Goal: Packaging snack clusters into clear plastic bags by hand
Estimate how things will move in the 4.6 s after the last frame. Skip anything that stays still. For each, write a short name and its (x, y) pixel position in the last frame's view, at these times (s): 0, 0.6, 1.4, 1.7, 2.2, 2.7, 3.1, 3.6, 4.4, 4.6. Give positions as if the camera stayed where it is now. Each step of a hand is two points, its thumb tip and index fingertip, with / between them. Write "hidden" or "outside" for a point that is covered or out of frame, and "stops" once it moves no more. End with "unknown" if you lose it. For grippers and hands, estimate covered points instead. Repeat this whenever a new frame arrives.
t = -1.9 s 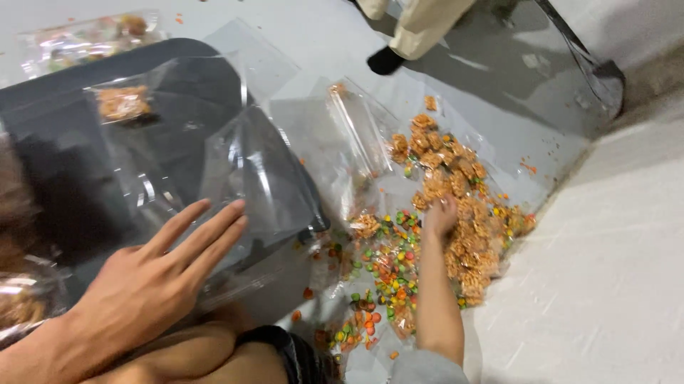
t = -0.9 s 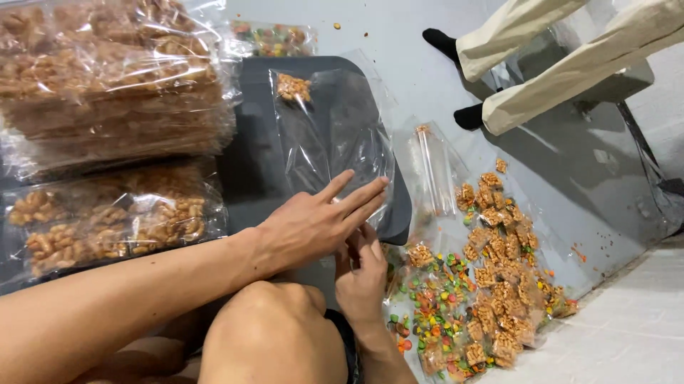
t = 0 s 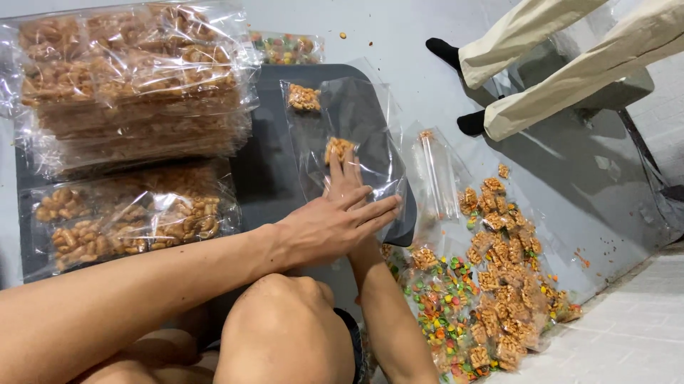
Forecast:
clear plastic bag: (344, 144) (344, 136) (352, 142) (365, 149) (368, 155) (362, 143) (353, 144) (349, 144) (360, 147) (359, 155)
wrapped orange snack cluster: (339, 150) (328, 96) (323, 87) (332, 93) stops
wrapped orange snack cluster: hidden hidden hidden hidden hidden (488, 234) (482, 235) (472, 234) (504, 257) (446, 280)
left hand: (367, 222)/(395, 205) (367, 220)/(394, 210) (364, 220)/(368, 226) (365, 224)/(380, 224) (331, 229)/(373, 226) (325, 228)/(361, 219) (315, 229)/(356, 218) (316, 227)/(355, 213) (339, 231)/(378, 204) (337, 231)/(383, 213)
right hand: (327, 167)/(335, 138) (319, 129)/(326, 100) (323, 122)/(318, 97) (333, 177)/(337, 153) (476, 259)/(474, 255) (469, 256)/(476, 236) (464, 248)/(493, 238) (463, 244)/(481, 239) (502, 262)/(514, 253) (446, 292)/(468, 294)

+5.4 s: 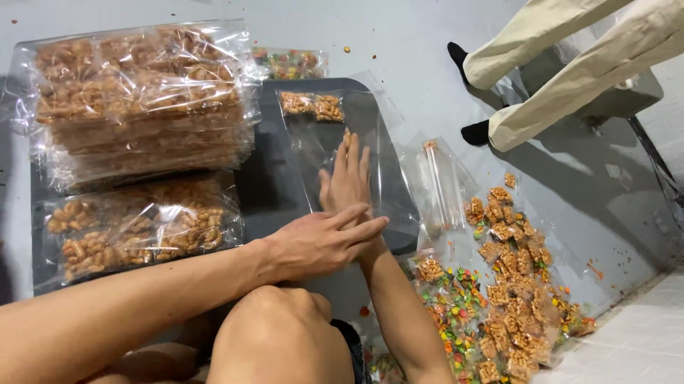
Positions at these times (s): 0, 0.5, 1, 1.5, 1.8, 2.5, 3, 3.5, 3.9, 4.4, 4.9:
clear plastic bag: (344, 160) (347, 158) (345, 156) (368, 159) (374, 163) (358, 168) (352, 173) (350, 174) (336, 175) (337, 169) (344, 173)
wrapped orange snack cluster: (347, 139) (352, 106) (349, 103) (351, 108) stops
wrapped orange snack cluster: hidden hidden hidden hidden hidden (485, 251) (479, 268) (382, 261) (351, 159) (363, 114) (366, 116)
left hand: (353, 237)/(373, 233) (360, 237)/(380, 236) (362, 236)/(382, 233) (357, 232)/(381, 226) (337, 249)/(381, 232) (326, 249)/(372, 237) (336, 254)/(339, 247) (337, 250)/(369, 225) (339, 239)/(371, 226) (344, 241)/(367, 232) (344, 243)/(370, 235)
right hand: (321, 174)/(342, 145) (325, 147)/(341, 105) (333, 129)/(340, 103) (391, 292)/(377, 264) (488, 277)/(485, 270) (483, 251)/(481, 259) (486, 279)/(491, 273) (390, 290)/(379, 267) (320, 183)/(347, 156) (322, 122)/(349, 106) (314, 123)/(339, 108)

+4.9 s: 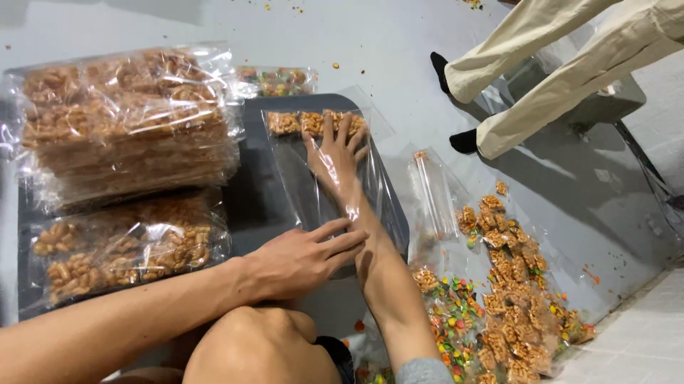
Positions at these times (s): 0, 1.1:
clear plastic bag: (331, 181) (347, 177)
wrapped orange snack cluster: (355, 125) (390, 130)
left hand: (333, 250)/(359, 242) (310, 255)/(348, 234)
right hand: (304, 133)/(328, 118) (511, 304)/(516, 301)

